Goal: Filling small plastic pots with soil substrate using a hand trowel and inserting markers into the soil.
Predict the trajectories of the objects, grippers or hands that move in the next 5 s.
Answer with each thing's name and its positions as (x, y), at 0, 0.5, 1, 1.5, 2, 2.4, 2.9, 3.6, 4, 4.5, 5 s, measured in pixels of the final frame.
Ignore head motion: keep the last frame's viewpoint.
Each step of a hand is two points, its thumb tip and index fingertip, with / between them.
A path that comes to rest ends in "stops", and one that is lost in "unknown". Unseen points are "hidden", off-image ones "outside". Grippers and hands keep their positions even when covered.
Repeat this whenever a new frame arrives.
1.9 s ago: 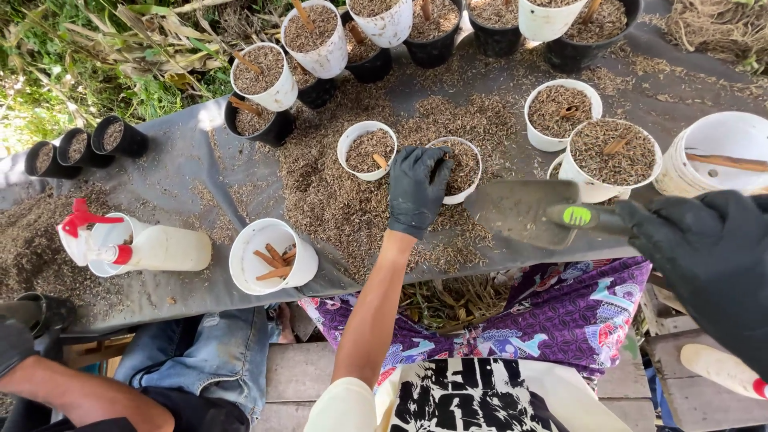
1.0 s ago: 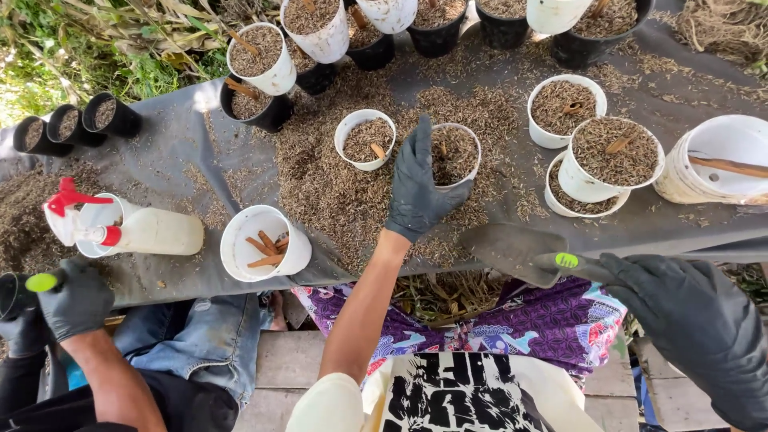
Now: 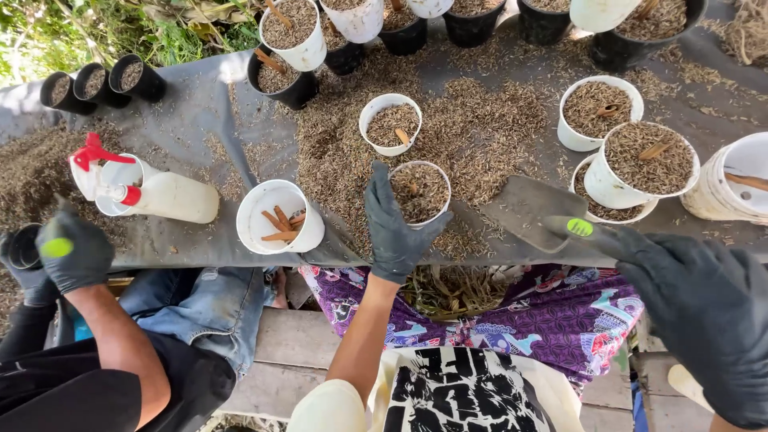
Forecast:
hand trowel with green logo: (576, 227) (547, 193) (533, 185) (507, 154) stops
white plastic pot with soil and marker: (418, 194) (426, 185) (427, 186) (439, 194) (457, 208) stops
left hand: (450, 212)/(377, 166) (462, 195)/(378, 163) (456, 206)/(391, 166) (465, 218)/(413, 166) (482, 236)/(440, 177) (473, 250)/(436, 189) (468, 243)/(448, 190) (460, 255)/(449, 219) (463, 259)/(455, 226) (459, 255)/(449, 214) (460, 262)/(453, 215)
right hand: (621, 268)/(624, 241) (602, 219)/(596, 197) (559, 214)/(590, 224) (505, 195)/(516, 170) (466, 252)/(465, 203) (446, 258)/(452, 214) (445, 249)/(440, 186) (454, 252)/(457, 227) (459, 251)/(463, 220) (459, 250)/(454, 208) (463, 258)/(451, 219)

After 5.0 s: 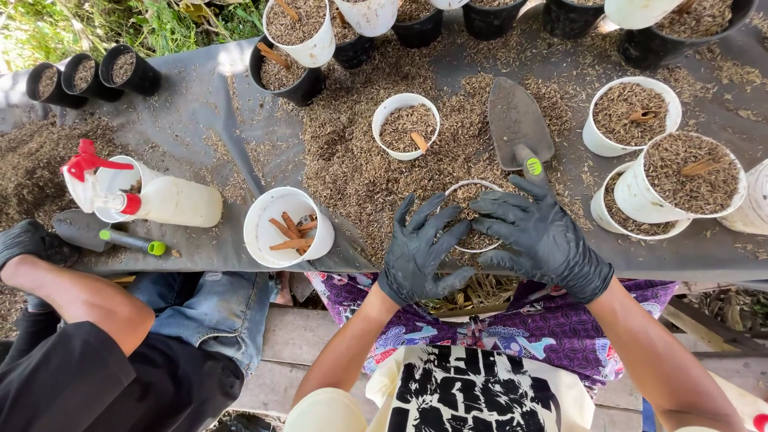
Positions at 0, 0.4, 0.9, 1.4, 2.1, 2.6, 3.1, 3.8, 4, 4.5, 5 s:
left hand: (478, 275)/(472, 223) (477, 279)/(476, 223) (480, 281)/(478, 221) (474, 281)/(477, 229) (473, 275)/(472, 217) (466, 257)/(462, 211) (468, 273)/(461, 235) (467, 279)/(466, 223) (458, 277)/(454, 231) (460, 251)/(436, 210) (451, 240)/(435, 207)
right hand: (479, 266)/(467, 226) (501, 260)/(492, 199) (468, 267)/(469, 224) (485, 266)/(477, 228) (462, 264)/(461, 192) (478, 268)/(471, 201) (479, 271)/(483, 232) (470, 268)/(474, 219) (482, 256)/(478, 218) (491, 243)/(499, 204) (485, 244)/(495, 213)

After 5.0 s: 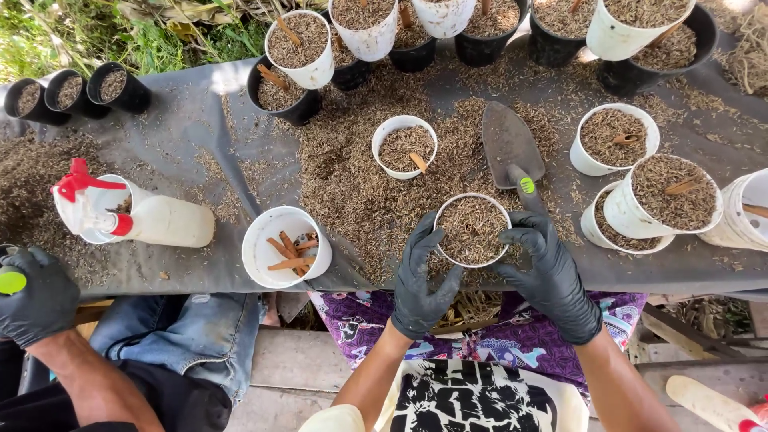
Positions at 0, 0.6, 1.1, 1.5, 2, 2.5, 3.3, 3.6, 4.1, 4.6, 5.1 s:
white plastic pot with soil and marker: (472, 230) (466, 238) (484, 158) (511, 73) outside outside outside (542, 6) stops
left hand: (459, 261)/(444, 229) (462, 267)/(437, 225) (442, 268)/(414, 226) (441, 270)/(432, 237) (407, 298)/(427, 265) (401, 301)/(428, 270) (414, 311)/(434, 279) (420, 311)/(436, 282) (416, 303)/(424, 278) (479, 301)/(486, 280) (526, 285)/(532, 256)
right hand: (488, 263)/(498, 233) (484, 265)/(488, 230) (482, 196)/(513, 180) (499, 109)/(540, 94) (520, 21)/(554, 2) (509, 12)/outside (494, 42)/(499, 21) (485, 48)/(492, 39) (471, 207)/(466, 188) (670, 249)/outside (628, 232)/(735, 167)

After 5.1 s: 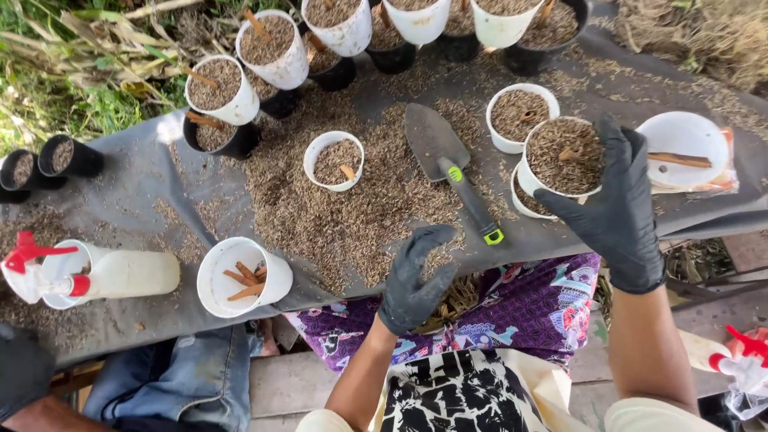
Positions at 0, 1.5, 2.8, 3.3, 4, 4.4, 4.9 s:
white plastic pot with soil and marker: (564, 160) (413, 229) stops
left hand: (448, 261)/(448, 233) (405, 224)/(403, 217) (432, 260)/(387, 209) (427, 283)/(405, 236) (429, 279)/(426, 247) (422, 270)/(396, 219) (422, 268)/(398, 213)
right hand: (534, 194)/(599, 116) (403, 270)/(404, 197) (391, 232)/(417, 222) (430, 269)/(421, 239) (425, 270)/(415, 225) (429, 276)/(419, 237) (430, 269)/(424, 227)

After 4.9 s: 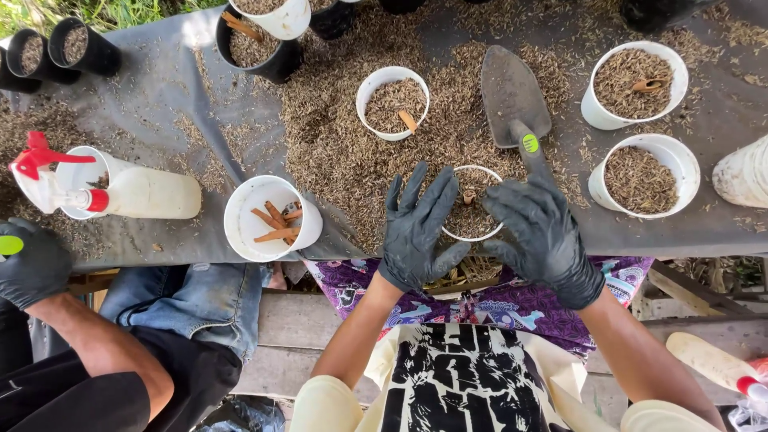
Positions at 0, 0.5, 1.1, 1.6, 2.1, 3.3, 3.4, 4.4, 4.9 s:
hand trowel with green logo: (529, 142) (529, 142) (529, 142) (529, 142) (529, 142) (529, 142) (529, 142) (517, 140) (552, 90)
white plastic pot with soil and marker: (472, 203) (472, 203) (472, 203) (472, 203) (472, 203) (472, 203) (472, 203) (462, 209) (433, 221)
left hand: (475, 248)/(459, 181) (476, 245)/(468, 182) (468, 257)/(470, 221) (479, 279)/(474, 237) (461, 250)/(453, 196) (474, 239)/(469, 183) (471, 239)/(468, 191) (489, 234)/(443, 180) (464, 243)/(420, 200)
right hand: (476, 247)/(480, 199) (472, 240)/(464, 184) (477, 245)/(481, 218) (471, 258)/(475, 234) (469, 254)/(470, 224) (472, 245)/(467, 184) (485, 249)/(479, 187) (536, 194)/(552, 174) (595, 121)/(606, 117)

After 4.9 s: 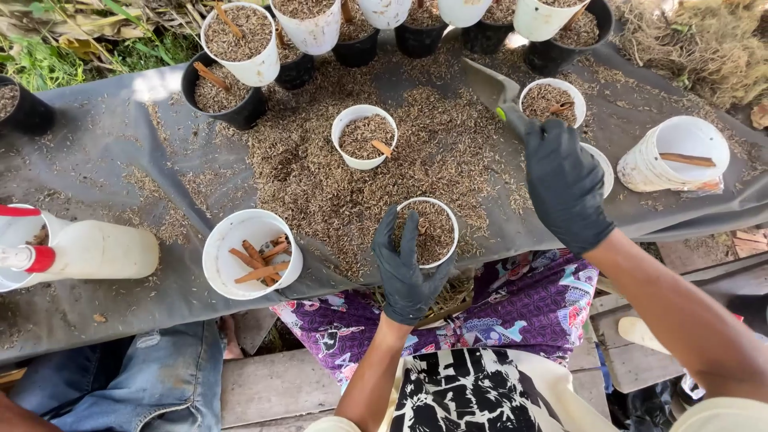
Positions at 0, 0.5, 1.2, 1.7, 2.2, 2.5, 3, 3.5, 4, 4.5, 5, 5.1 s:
hand trowel with green logo: (504, 113) (499, 139) (494, 180) (523, 191) (523, 208) (526, 187) (490, 165) (500, 163) (531, 192) (533, 215) (504, 161) (505, 158)
white plastic pot with soil and marker: (424, 233) (425, 227) (427, 226) (426, 218) (442, 212) (449, 220) (455, 216) (457, 214) (458, 212) (463, 209) (460, 214) (460, 215)
left hand: (454, 248)/(413, 212) (456, 248)/(411, 208) (453, 244)/(399, 208) (455, 230)/(397, 202) (469, 221)/(414, 193) (479, 233)/(422, 197) (483, 244)/(451, 187) (479, 249)/(456, 187) (487, 231)/(435, 194) (487, 234)/(437, 180) (488, 237)/(437, 183) (486, 242)/(450, 184)
right hand: (537, 136)/(544, 132) (517, 182)/(520, 173) (507, 216)/(510, 202) (567, 236)/(571, 201) (575, 249)/(576, 217) (562, 232)/(565, 203) (504, 211)/(512, 188) (508, 214)/(517, 187) (561, 243)/(564, 205) (570, 258)/(573, 227) (519, 211)/(524, 188) (515, 204)/(526, 183)

